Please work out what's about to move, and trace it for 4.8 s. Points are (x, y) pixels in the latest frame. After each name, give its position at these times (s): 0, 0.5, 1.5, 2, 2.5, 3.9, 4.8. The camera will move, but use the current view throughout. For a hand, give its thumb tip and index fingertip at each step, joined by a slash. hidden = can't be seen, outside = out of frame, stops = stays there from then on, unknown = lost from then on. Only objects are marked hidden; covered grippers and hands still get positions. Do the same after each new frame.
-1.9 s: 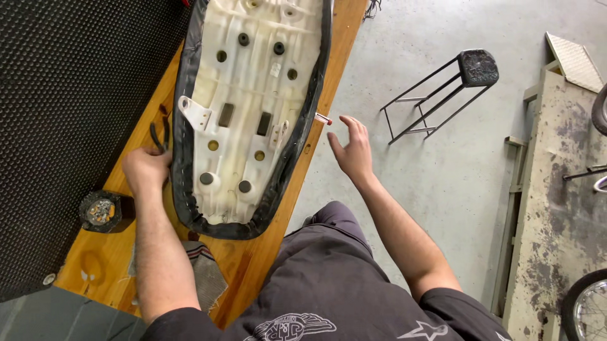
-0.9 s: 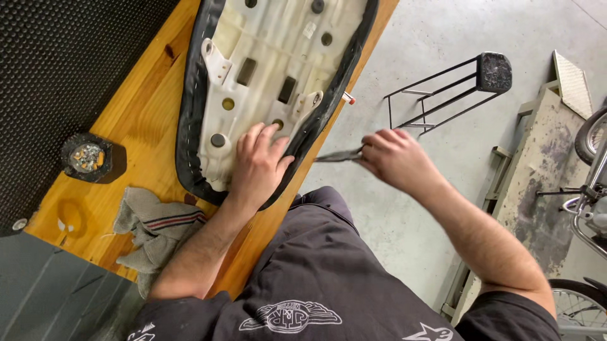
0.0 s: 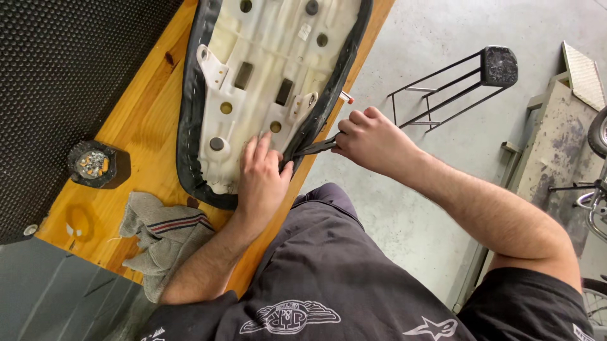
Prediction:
black-handled needle-nose pliers: (328, 144) (341, 49) (310, 54) stops
small clear screwdriver with red cap: (343, 96) (343, 96) (343, 96) (374, 94) (315, 157) (311, 160) (314, 163)
left hand: (289, 165)/(279, 162) (289, 164)/(293, 143) (287, 173)/(269, 173) (293, 159)/(278, 149) (283, 157)/(280, 152) (287, 152)/(271, 164) (286, 152)/(269, 165)
right hand: (338, 149)/(349, 142) (343, 63)/(350, 58) (338, 92)/(344, 83) (377, 106)/(381, 96) (328, 165)/(324, 162) (329, 174)/(314, 164) (321, 176)/(317, 174)

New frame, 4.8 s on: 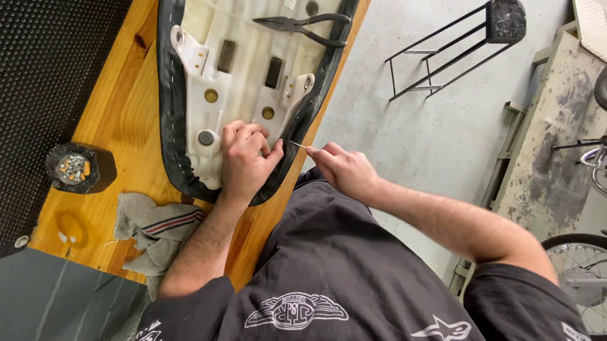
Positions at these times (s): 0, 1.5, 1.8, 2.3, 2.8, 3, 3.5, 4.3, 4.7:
black-handled needle-nose pliers: (297, 26) (297, 26) (297, 26) (297, 26) (297, 26) (297, 26) (297, 26) (302, 23) (361, 83)
small clear screwdriver with red cap: (309, 149) (305, 150) (305, 149) (305, 146) (317, 125) (331, 119) (333, 88) (294, 48) (294, 48)
left hand: (278, 140)/(261, 156) (285, 144)/(263, 157) (286, 145)/(263, 155) (290, 143)/(292, 135) (283, 135)/(276, 123) (287, 130)/(279, 122) (301, 108)/(289, 84) (295, 108)/(283, 86) (291, 115)/(290, 85)
right hand: (318, 162)/(314, 160) (315, 161)/(306, 155) (314, 158)/(305, 152) (314, 154)/(305, 148) (313, 140)/(314, 123) (339, 127)/(332, 118) (335, 99)/(329, 92) (304, 36)/(316, 22) (357, 94)/(381, 89)

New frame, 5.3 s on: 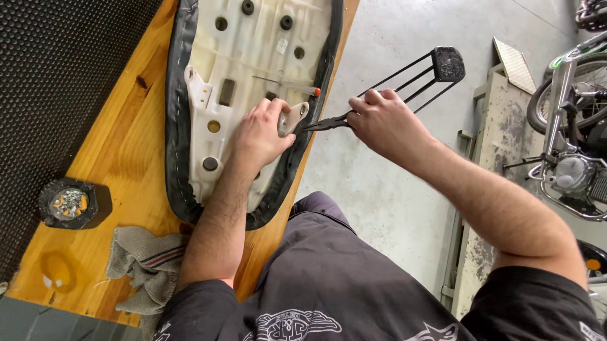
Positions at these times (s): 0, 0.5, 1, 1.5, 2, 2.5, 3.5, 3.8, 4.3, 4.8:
black-handled needle-nose pliers: (341, 121) (341, 122) (340, 130) (344, 127) (335, 123) (328, 137) (330, 138) (331, 137) (326, 138) (327, 142)
right hand: (354, 125)/(362, 125) (350, 129)/(360, 123) (340, 140)/(357, 140) (347, 146)/(361, 152) (345, 133)/(351, 125) (339, 146)/(346, 138) (339, 143)/(351, 141) (336, 143)/(349, 135) (332, 145)/(343, 140) (326, 149)/(343, 140)

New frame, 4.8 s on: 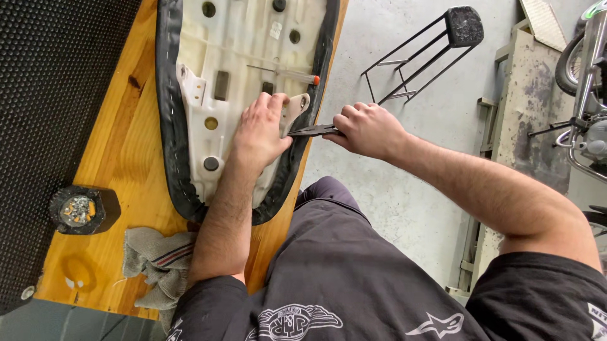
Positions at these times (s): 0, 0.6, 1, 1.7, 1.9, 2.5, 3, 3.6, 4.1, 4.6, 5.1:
black-handled needle-nose pliers: (328, 130) (333, 95) (343, 99) (352, 103) (349, 82) (348, 102) (347, 102) (359, 73) (350, 77) (348, 85) (369, 58)
motorcycle seat with white base and black cover: (249, 66) (247, 68) (248, 70) (250, 86) stops
left hand: (285, 140)/(285, 103) (289, 135)/(283, 101) (291, 125)/(285, 97) (291, 151)/(283, 117) (295, 121)/(284, 111) (304, 108)/(303, 108) (294, 83)/(294, 84) (308, 97)/(304, 94) (309, 94)/(308, 93) (313, 95)/(310, 94) (315, 79)/(310, 80)
right hand: (327, 137)/(345, 127) (333, 106)/(346, 101) (348, 110)/(356, 104) (354, 115)/(363, 112) (351, 94)/(362, 89) (353, 109)/(363, 100) (344, 111)/(363, 116) (366, 84)/(376, 76) (357, 84)/(367, 78) (346, 94)/(359, 94) (371, 66)/(383, 61)

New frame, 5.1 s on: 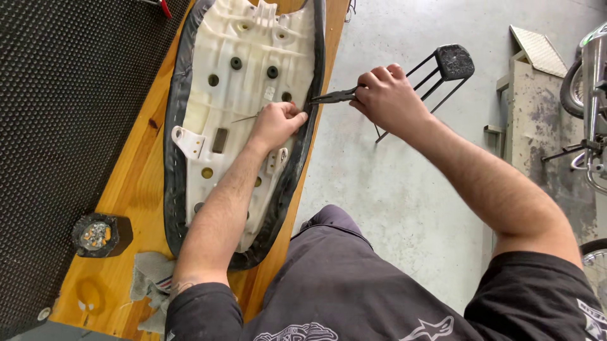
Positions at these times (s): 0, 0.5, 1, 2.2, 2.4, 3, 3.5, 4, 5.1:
black-handled needle-nose pliers: (349, 95) (338, 94) (343, 106) (310, 87) (276, 92) (253, 98) stops
small clear screwdriver with red cap: (258, 116) (258, 116) (258, 116) (258, 116) (258, 116) (258, 116) (292, 92) (329, 67) (313, 82)
left hand: (305, 115)/(302, 116) (304, 110)/(301, 117) (307, 112)/(304, 115) (316, 116)/(288, 123) (316, 124)/(292, 131) (311, 117)/(291, 129) (314, 131)/(304, 128) (318, 110)/(298, 127) (307, 103)/(300, 114)
right hand: (353, 101)/(362, 97) (355, 100)/(354, 89) (344, 115)/(357, 117) (308, 98)/(314, 89) (280, 102)/(283, 95) (260, 108)/(269, 92) (261, 113)/(265, 110) (335, 73)/(320, 65) (338, 83)/(334, 87)

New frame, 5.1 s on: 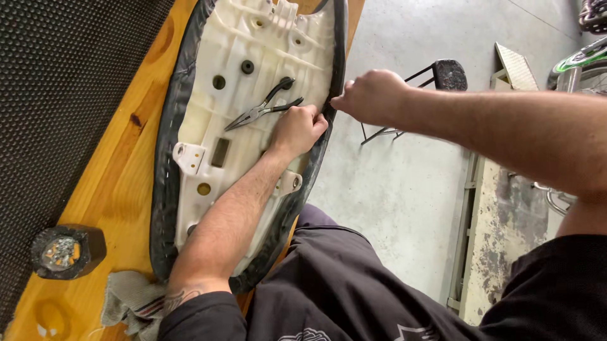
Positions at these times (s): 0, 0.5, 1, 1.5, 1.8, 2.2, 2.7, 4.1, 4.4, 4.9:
small clear screwdriver with red cap: (335, 100) (341, 103) (338, 101) (335, 100) (342, 102) (340, 105) (339, 110) (341, 103) (346, 105) (351, 111)
left hand: (320, 117)/(310, 127) (327, 117)/(317, 127) (344, 135)/(314, 127) (330, 133)/(315, 129) (331, 132)/(317, 129) (330, 133)/(318, 129) (331, 138)/(320, 130) (336, 127)/(324, 129) stops
right hand: (357, 102)/(351, 104) (353, 100)/(352, 102) (358, 92)/(358, 101) (356, 104)/(354, 109) (357, 103)/(348, 104) (346, 97)/(354, 109) (352, 114)/(352, 115) (344, 110)/(341, 109) (343, 110)/(344, 114) (355, 115)/(344, 118)

